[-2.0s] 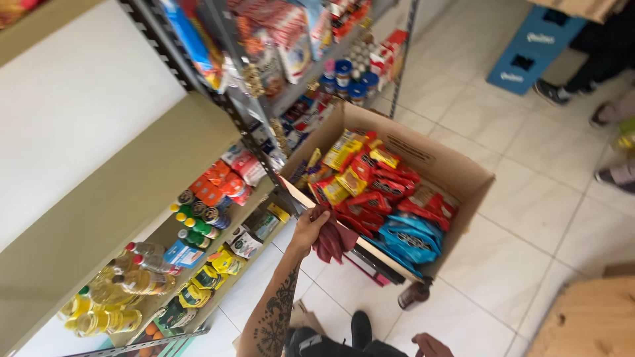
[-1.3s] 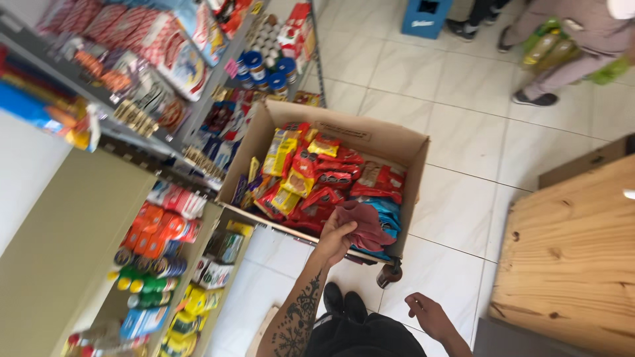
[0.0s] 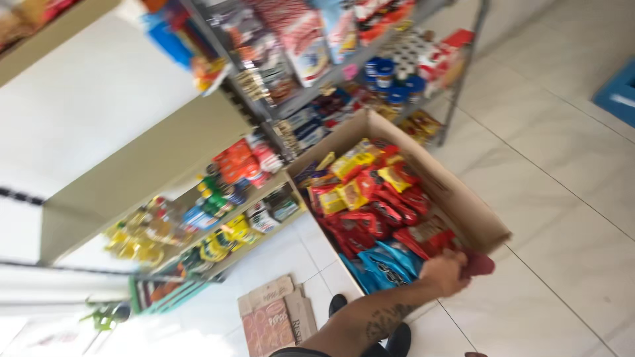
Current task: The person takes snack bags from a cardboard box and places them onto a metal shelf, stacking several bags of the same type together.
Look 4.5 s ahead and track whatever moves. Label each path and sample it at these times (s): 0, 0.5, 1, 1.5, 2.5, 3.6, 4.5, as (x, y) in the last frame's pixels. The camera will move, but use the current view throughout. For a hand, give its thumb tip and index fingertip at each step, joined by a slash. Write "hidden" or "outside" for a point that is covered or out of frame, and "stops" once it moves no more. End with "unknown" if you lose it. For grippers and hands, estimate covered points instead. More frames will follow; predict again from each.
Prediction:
blue cookie bag: (395, 263) (395, 263) (395, 263) (395, 263) (400, 261) (358, 209) (188, 256)
left hand: (467, 278)/(460, 264) (447, 275)/(447, 258) (350, 226)/(354, 215) (323, 210)/(328, 205) (386, 251)/(398, 248) (358, 243)/(356, 224) (185, 263)/(197, 251)

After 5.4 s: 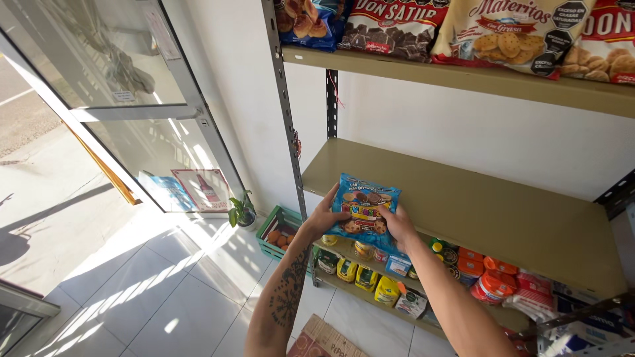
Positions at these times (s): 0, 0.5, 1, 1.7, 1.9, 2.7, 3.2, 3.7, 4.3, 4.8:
blue cookie bag: (365, 210) (352, 169) (351, 158) (345, 156) stops
left hand: (355, 219)/(341, 184) (338, 173)/(343, 165) (353, 168)/(353, 158) (364, 201)/(368, 184) (390, 242)/(401, 223) outside outside outside outside outside
right hand: (371, 203)/(375, 202) (342, 170)/(366, 156) (361, 168)/(377, 156) (367, 213)/(366, 202) (390, 261)/(391, 247) outside outside outside outside outside

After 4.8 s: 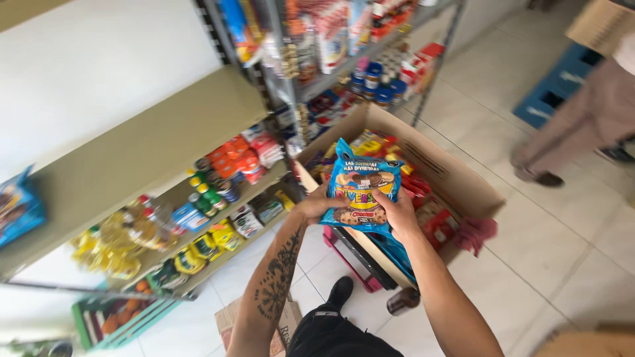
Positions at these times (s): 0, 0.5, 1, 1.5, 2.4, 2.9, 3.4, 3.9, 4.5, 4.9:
blue cookie bag: (361, 190) (231, 227) (92, 266) (2, 221) (16, 191) outside outside outside stops
left hand: (346, 197)/(346, 184) (241, 235)/(222, 205) (91, 263)/(40, 252) (24, 238)/outside (15, 194)/(13, 188) (8, 189)/(1, 191) (39, 209)/(24, 202) (251, 213)/(253, 208) (385, 237)/(388, 232) (389, 238)/(400, 234)
right hand: (367, 192)/(376, 181) (241, 220)/(242, 213) (106, 267)/(106, 243) (10, 219)/(15, 196) (33, 169)/(41, 150) outside/(32, 173) (46, 205)/(66, 194) (251, 217)/(247, 214) (420, 263)/(420, 255) (449, 272)/(449, 265)

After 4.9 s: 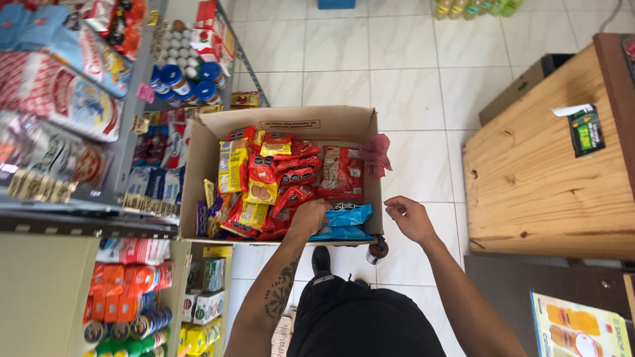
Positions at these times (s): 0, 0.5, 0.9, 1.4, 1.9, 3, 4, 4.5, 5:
blue cookie bag: (346, 215) (338, 202) (334, 188) (333, 166) (293, 218) outside outside outside outside
left hand: (326, 221)/(331, 209) (330, 195)/(330, 197) (327, 175)/(329, 174) (352, 219)/(327, 167) (288, 226)/(274, 209) outside outside outside outside
right hand: (389, 210)/(384, 203) (347, 209)/(347, 193) (349, 189)/(355, 188) (332, 155)/(340, 162) (292, 193)/(302, 164) outside outside outside outside

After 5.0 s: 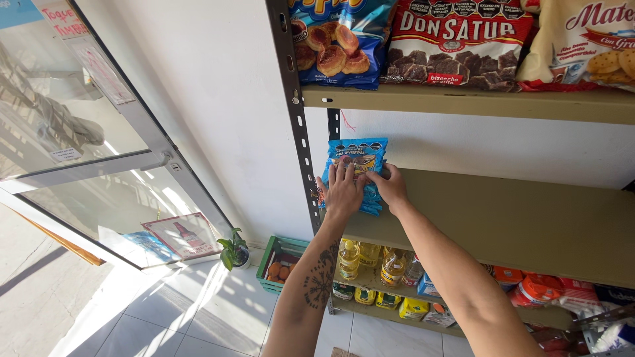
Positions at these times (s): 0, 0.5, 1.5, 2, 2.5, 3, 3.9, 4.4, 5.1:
blue cookie bag: (356, 165) (344, 178) stops
left hand: (362, 173)/(354, 164) (391, 222)/(383, 203) outside outside outside outside outside outside outside
right hand: (363, 168)/(378, 164) (398, 217)/(410, 206) outside outside outside outside outside outside outside

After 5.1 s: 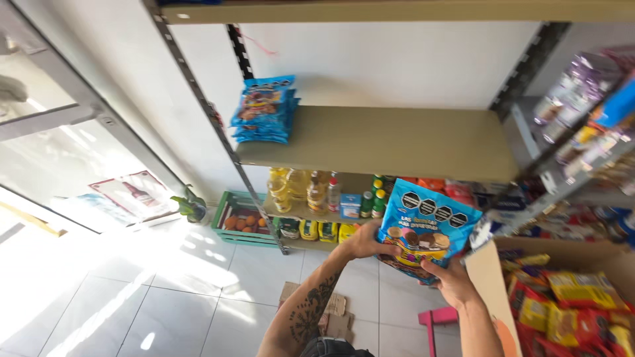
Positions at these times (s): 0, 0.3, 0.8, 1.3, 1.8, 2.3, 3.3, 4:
blue cookie bag: (425, 230) (340, 181) (274, 128) (258, 122) (254, 120) (252, 122) (247, 122) (247, 122)
left hand: (399, 253)/(401, 234) (330, 201)/(324, 188) (268, 142)/(257, 134) (258, 151)/(237, 139) (271, 153)/(240, 143) (274, 157)/(245, 141) (275, 169)/(248, 151) (393, 263)/(385, 235)
right hand: (421, 262)/(422, 242) (328, 213)/(338, 199) (270, 157)/(289, 143) (264, 146)/(283, 132) (270, 139)/(281, 134) (277, 135)/(281, 138) (283, 157)/(297, 154) (424, 308)/(421, 305)

